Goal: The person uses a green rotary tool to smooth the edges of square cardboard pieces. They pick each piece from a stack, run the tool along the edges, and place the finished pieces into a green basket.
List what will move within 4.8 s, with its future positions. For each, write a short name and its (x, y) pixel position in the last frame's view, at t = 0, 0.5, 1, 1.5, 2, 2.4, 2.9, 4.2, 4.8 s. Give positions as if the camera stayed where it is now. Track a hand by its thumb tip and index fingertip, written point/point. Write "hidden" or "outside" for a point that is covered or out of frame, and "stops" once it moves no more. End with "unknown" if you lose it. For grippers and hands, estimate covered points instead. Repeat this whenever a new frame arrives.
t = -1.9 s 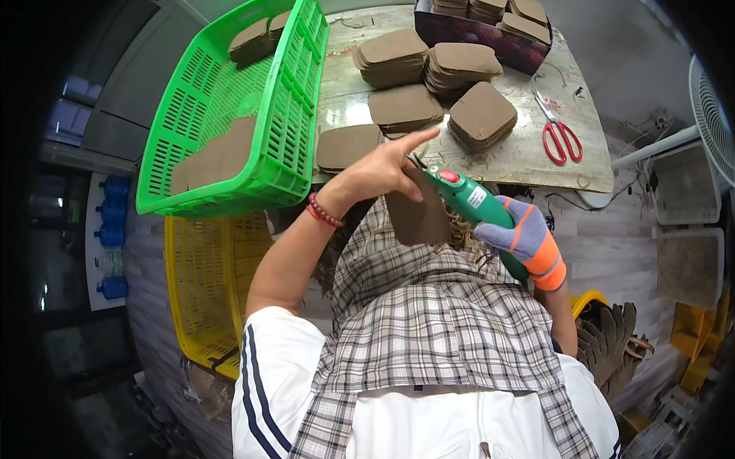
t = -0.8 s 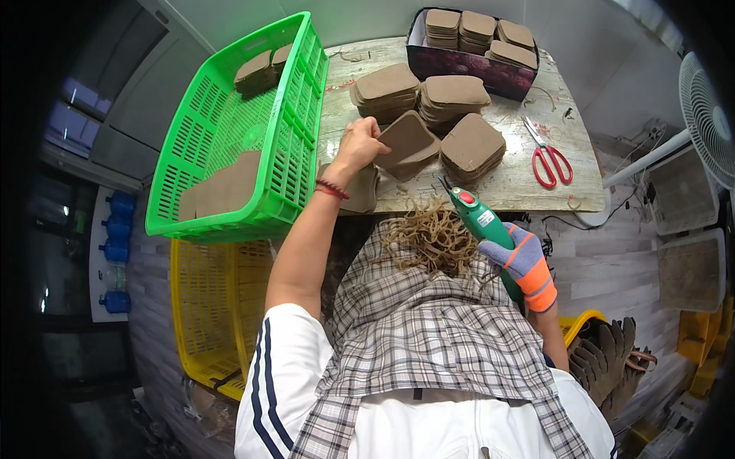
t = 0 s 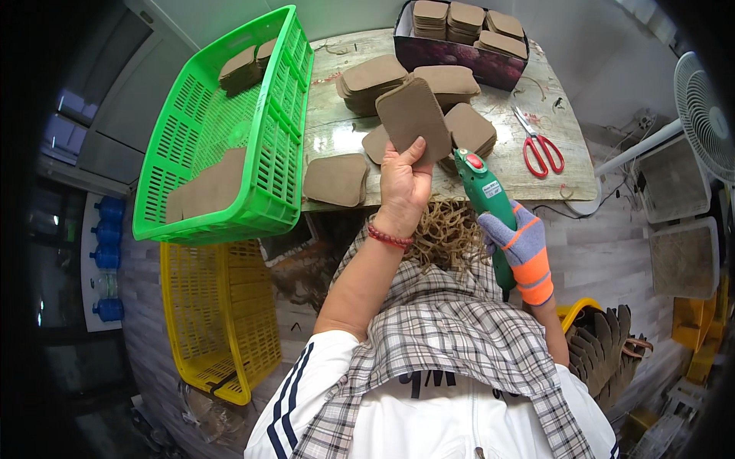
green rotary cutting tool: (489, 197) (504, 189) (496, 208) (488, 205) (472, 219) (467, 222) (465, 219) (488, 201) (500, 191)
brown cardboard piece: (412, 120) (438, 161) (409, 160) (414, 191) (385, 183) (401, 210) (341, 182) (330, 175) (330, 175)
brown cardboard piece: (377, 142) (377, 142) (377, 142) (377, 142) (377, 142) (377, 142) (377, 142) (395, 119) (435, 149)
left hand: (421, 139)/(410, 121) (441, 178)/(432, 154) (394, 175)/(400, 148) (396, 199)/(410, 173) (376, 170)/(373, 154) (402, 197)/(404, 180) (326, 171)/(321, 148) (402, 135)/(385, 117) (441, 168)/(430, 146)
right hand: (481, 217)/(486, 214) (496, 212)/(499, 207) (495, 234)/(498, 220) (485, 232)/(488, 220) (475, 245)/(477, 233) (467, 247)/(471, 236) (461, 244)/(466, 228) (480, 220)/(485, 218) (491, 213)/(495, 206)

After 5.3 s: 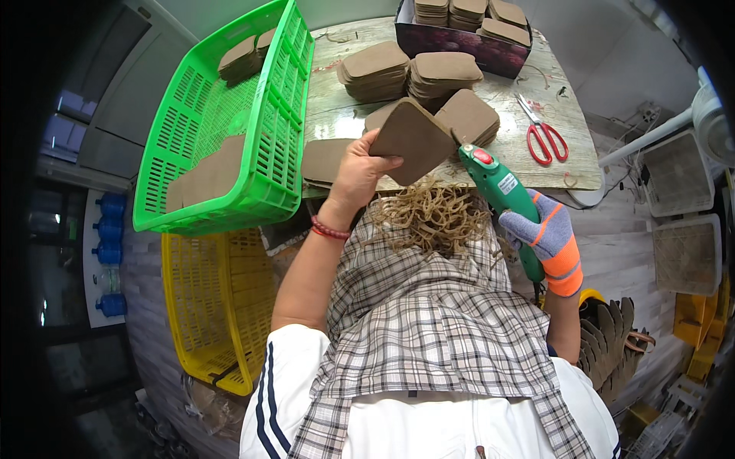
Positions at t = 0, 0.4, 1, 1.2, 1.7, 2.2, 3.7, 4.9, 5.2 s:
green rotary cutting tool: (505, 190) (489, 193) (479, 201) (473, 207) (459, 205) (481, 201) (494, 186) (509, 190) (497, 190)
brown cardboard piece: (412, 141) (414, 173) (377, 164) (382, 172) (404, 215) (334, 162) stops
brown cardboard piece: (379, 118) (379, 118) (379, 118) (379, 118) (379, 118) (379, 118) (407, 99) (422, 141) (427, 167)
left hand: (400, 159)/(402, 131) (401, 186)/(411, 158) (371, 152)/(366, 139) (379, 159)/(377, 146) (411, 200)/(419, 175) (328, 144)/(323, 117) (411, 116)/(399, 102) (405, 154)/(409, 131) (412, 179)/(419, 158)
right hand: (501, 218)/(505, 204) (485, 220)/(491, 204) (478, 226)/(480, 215) (473, 230)/(476, 218) (456, 230)/(460, 212) (478, 224)/(482, 211) (488, 206)/(491, 204) (505, 217)/(508, 205) (495, 219)/(499, 199)

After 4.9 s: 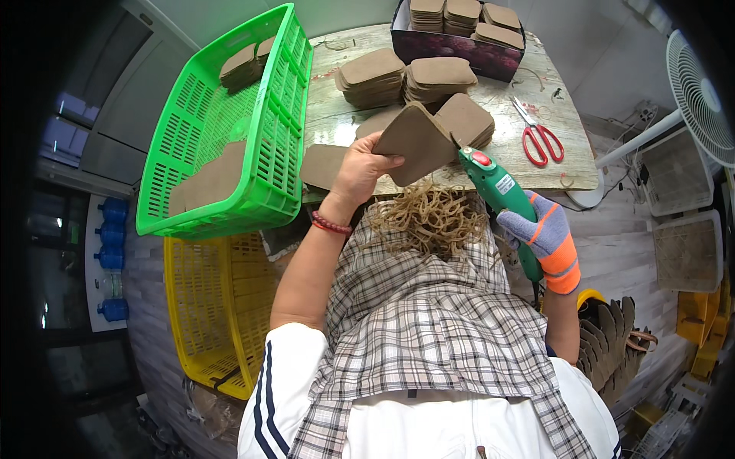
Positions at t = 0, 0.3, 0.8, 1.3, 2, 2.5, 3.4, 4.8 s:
green rotary cutting tool: (503, 190) (491, 191) (483, 199) (470, 209) (471, 207) (478, 204) (489, 187) (496, 192)
brown cardboard piece: (415, 143) (421, 169) (389, 170) (387, 180) (324, 166) stops
brown cardboard piece: (376, 124) (376, 124) (376, 124) (376, 124) (376, 124) (390, 123) (401, 104) (420, 169)
left hand: (401, 158)/(405, 135) (408, 182)/(415, 162) (380, 168)/(376, 151) (387, 170)/(388, 158) (317, 155)/(312, 141) (380, 140)/(365, 126) (410, 127)/(398, 112) (407, 182)/(417, 161)
right hand: (499, 217)/(502, 205) (489, 219)/(494, 200) (483, 224)/(485, 215) (471, 233)/(473, 222) (469, 232)/(472, 217) (476, 228)/(480, 215) (482, 207)/(488, 205) (492, 219)/(498, 204)

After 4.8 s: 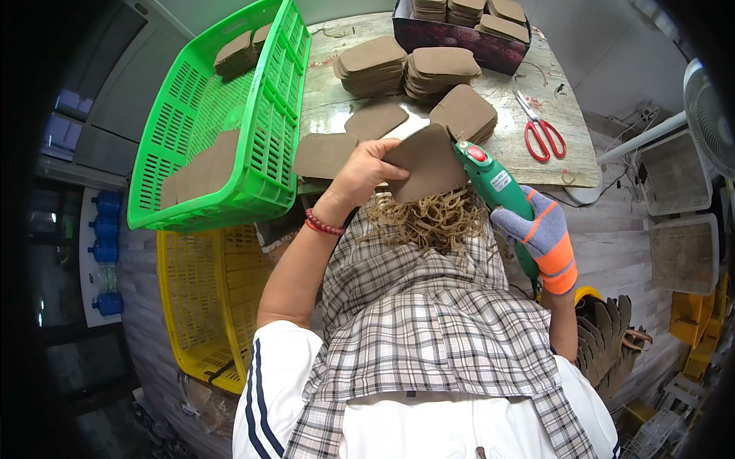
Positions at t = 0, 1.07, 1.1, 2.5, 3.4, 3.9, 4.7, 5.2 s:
green rotary cutting tool: (500, 187) (473, 203) (472, 203) (490, 191) (492, 180) (507, 179) (491, 190) (482, 190)
brown cardboard piece: (426, 163) (403, 189) (402, 192) (323, 149) stops
brown cardboard piece: (376, 119) (376, 119) (376, 119) (395, 92) (411, 113) (425, 144) (416, 169) (404, 172)
left hand: (407, 174)/(417, 153) (404, 175)/(405, 160) (407, 178)/(408, 164) (381, 117)/(375, 105) (424, 134)/(416, 117) (423, 164)/(422, 145) (397, 186)/(410, 158) (384, 185)/(400, 160)
right hand: (495, 215)/(501, 199) (473, 229)/(475, 215) (472, 229)/(474, 214) (488, 214)/(490, 201) (484, 204)/(489, 196) (501, 204)/(504, 198) (488, 219)/(493, 200) (481, 218)/(483, 205)

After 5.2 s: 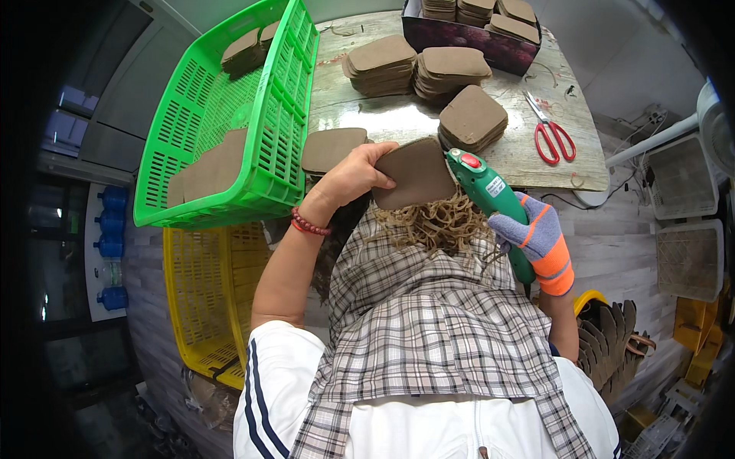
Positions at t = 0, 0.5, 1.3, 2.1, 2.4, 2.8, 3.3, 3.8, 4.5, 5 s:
green rotary cutting tool: (491, 193) (491, 196) (489, 208) (479, 207) (479, 206) (496, 200) (491, 198) (483, 191) (451, 151) (431, 132)
brown cardboard piece: (413, 173) (410, 167) (393, 171) (409, 199) (406, 220) (338, 152) (340, 154) (352, 157) hidden hidden
stack of brown cardboard pieces: hidden hidden hidden hidden hidden (341, 160) (341, 160) (354, 160) (379, 140) (370, 134)
left hand: (393, 186)/(409, 161) (389, 182)/(404, 155) (378, 166)/(381, 149) (411, 185)/(421, 165) (405, 207)/(415, 172) (316, 150)/(313, 112) (329, 176)/(328, 147) (348, 176)/(341, 147) (370, 160)/(352, 115) (367, 148)/(353, 110)
right hand: (490, 221)/(492, 207) (486, 223)/(490, 205) (489, 234)/(490, 222) (480, 234)/(481, 220) (481, 232)/(480, 218) (495, 224)/(497, 213) (491, 221)/(492, 211) (481, 211)/(483, 203) (441, 166)/(459, 157) (416, 146)/(439, 139)

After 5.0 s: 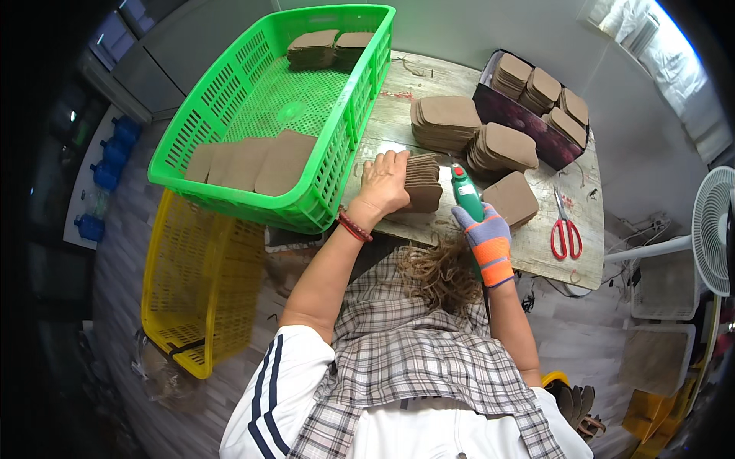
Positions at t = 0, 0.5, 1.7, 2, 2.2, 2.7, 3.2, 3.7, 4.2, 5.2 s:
green rotary cutting tool: (469, 201) (465, 204) (524, 245) (527, 245) (526, 243) (526, 247) (526, 246) (532, 249) (551, 274) (529, 276)
stack of brown cardboard pieces: (415, 184) (429, 186) (209, 141) (217, 152) (218, 152) (214, 149) (213, 161) (209, 156) stops
brown cardboard piece: (511, 199) (511, 199) (511, 199) (511, 199) (511, 199) (511, 199) (511, 199) (511, 199) (511, 199) (482, 188)
left hand: (406, 195)/(406, 155) (416, 200)/(413, 164) (205, 132)/(203, 139) (216, 143)/(216, 149) (216, 147)/(206, 149) (214, 134)/(206, 134) (238, 143)/(236, 138) (197, 127)/(198, 120) (488, 189)/(476, 172) (480, 190)/(472, 176)
right hand: (453, 210)/(472, 208) (455, 215)/(468, 213) (516, 263)/(520, 257) (520, 262)/(524, 256) (520, 260)/(523, 259) (519, 262)/(523, 261) (519, 263)/(522, 260) (525, 268)/(527, 256) (540, 285)/(542, 282) (516, 290)/(524, 283)

